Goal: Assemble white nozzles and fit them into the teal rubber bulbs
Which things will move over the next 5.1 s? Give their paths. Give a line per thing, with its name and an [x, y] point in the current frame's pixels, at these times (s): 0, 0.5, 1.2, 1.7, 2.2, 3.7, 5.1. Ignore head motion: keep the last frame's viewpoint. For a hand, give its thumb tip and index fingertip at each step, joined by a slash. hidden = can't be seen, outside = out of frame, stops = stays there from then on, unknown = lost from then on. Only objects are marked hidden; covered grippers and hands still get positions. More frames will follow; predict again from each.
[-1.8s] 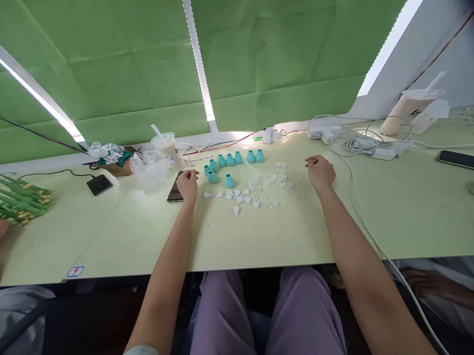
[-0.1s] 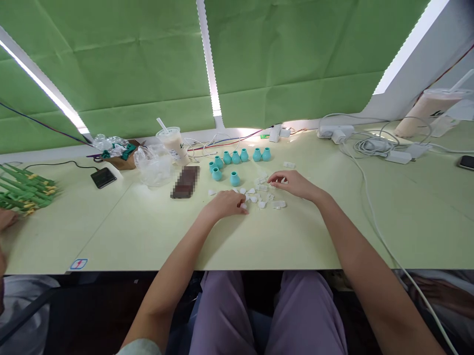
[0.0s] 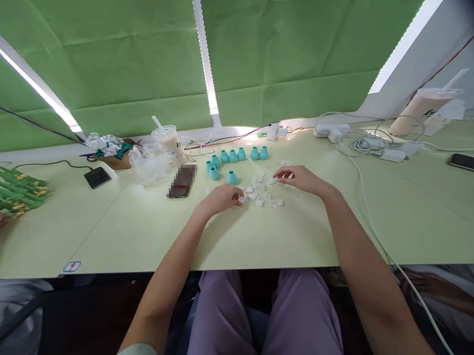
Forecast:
white cone nozzle: [241, 200] [248, 188] [252, 170] [256, 172] [252, 171] [257, 176] [257, 172]
small translucent valve piece: [298, 194] [297, 193] [256, 168] [261, 170] [265, 171] hidden hidden
left hand: [241, 203]/[242, 202] [249, 188]/[248, 187] [256, 171]/[255, 172] [257, 173]/[258, 171] [254, 173]/[256, 169] [258, 180]/[258, 175] [258, 177]/[257, 171]
right hand: [279, 180]/[275, 180] [297, 196]/[298, 195] [254, 167]/[255, 164] [261, 170]/[258, 169] [264, 170]/[263, 171] [272, 191]/[269, 185] [272, 160]/[264, 167]

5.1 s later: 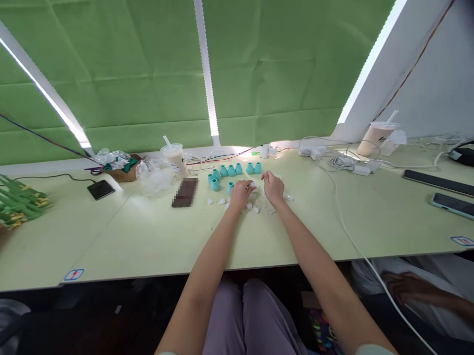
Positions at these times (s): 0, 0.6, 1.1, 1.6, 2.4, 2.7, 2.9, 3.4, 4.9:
left hand: [254, 188]/[253, 184] [256, 188]/[255, 184] [258, 184]/[257, 181] [256, 181]/[256, 177] [255, 181]/[257, 174] [254, 183]/[258, 176] stops
right hand: [264, 174]/[259, 180] [257, 180]/[254, 172] [258, 177]/[256, 177] [256, 179]/[256, 178] [261, 174]/[259, 172] [259, 177]/[254, 178] stops

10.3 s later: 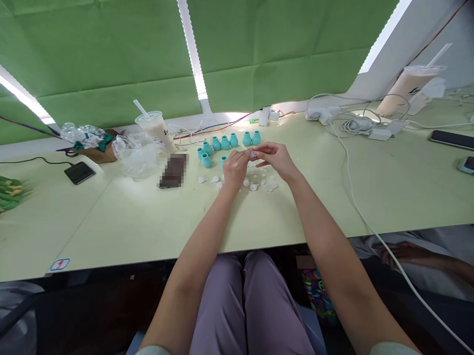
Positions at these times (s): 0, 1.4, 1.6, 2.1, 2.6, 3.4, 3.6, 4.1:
white cone nozzle: [253, 154] [253, 154] [253, 154] [245, 153] [247, 162] [246, 172] [251, 170] [234, 151]
left hand: [249, 153]/[253, 150] [249, 152]/[253, 149] [249, 152]/[252, 149] [247, 151]/[246, 152] [252, 161]/[250, 165] [247, 177]/[248, 173] [252, 174]/[255, 171] [236, 153]/[235, 149]
right hand: [255, 153]/[254, 152] [257, 151]/[251, 147] [257, 153]/[251, 148] [263, 163]/[264, 161] [269, 190]/[267, 185] [267, 165]/[265, 166] stops

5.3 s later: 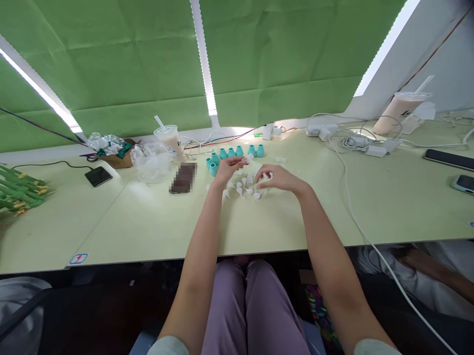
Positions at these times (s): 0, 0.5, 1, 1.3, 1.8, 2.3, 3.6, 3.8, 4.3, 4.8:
white cone nozzle: [249, 158] [242, 149] [248, 157] [249, 159] [257, 163] [258, 164] [258, 160] [257, 161] [256, 160] [235, 159]
white nozzle cap: hidden [254, 195] [256, 170] [265, 156] [260, 161] [260, 161] [259, 158] [257, 159] [257, 158] hidden
left hand: [247, 161]/[247, 159] [239, 156]/[240, 149] [250, 156]/[254, 156] [253, 161]/[259, 159] [261, 165]/[267, 164] [260, 163]/[264, 166] [260, 163]/[261, 169] [259, 164]/[262, 169] [260, 163]/[261, 168] [239, 158]/[239, 158]
right hand: [255, 188]/[256, 182] [255, 201]/[254, 200] [254, 172]/[254, 174] [263, 157]/[260, 159] [262, 158]/[260, 159] [260, 161]/[258, 162] [260, 163]/[257, 155] stops

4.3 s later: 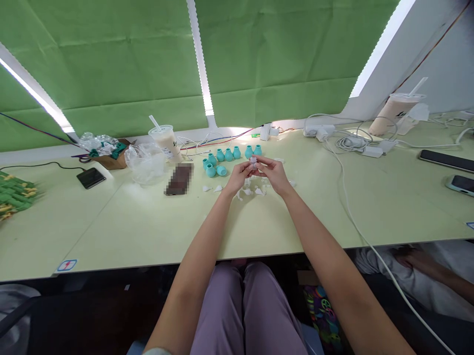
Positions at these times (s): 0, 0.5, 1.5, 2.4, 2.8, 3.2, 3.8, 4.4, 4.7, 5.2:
white cone nozzle: [253, 161] [231, 160] [249, 165] [243, 162] [243, 163] [244, 166] [245, 166] [244, 163] [244, 164] [246, 168]
white plastic nozzle piece: hidden hidden [254, 157] [252, 160] [251, 160] [251, 163] [251, 166] [252, 160] [251, 163] [251, 166]
left hand: [258, 164]/[258, 169] [235, 159]/[236, 159] [253, 168]/[253, 166] [249, 162]/[245, 160] [249, 163]/[244, 163] [248, 165]/[243, 166] [249, 167]/[244, 166] [251, 162]/[242, 163] [250, 165]/[242, 166] [251, 169]/[246, 167]

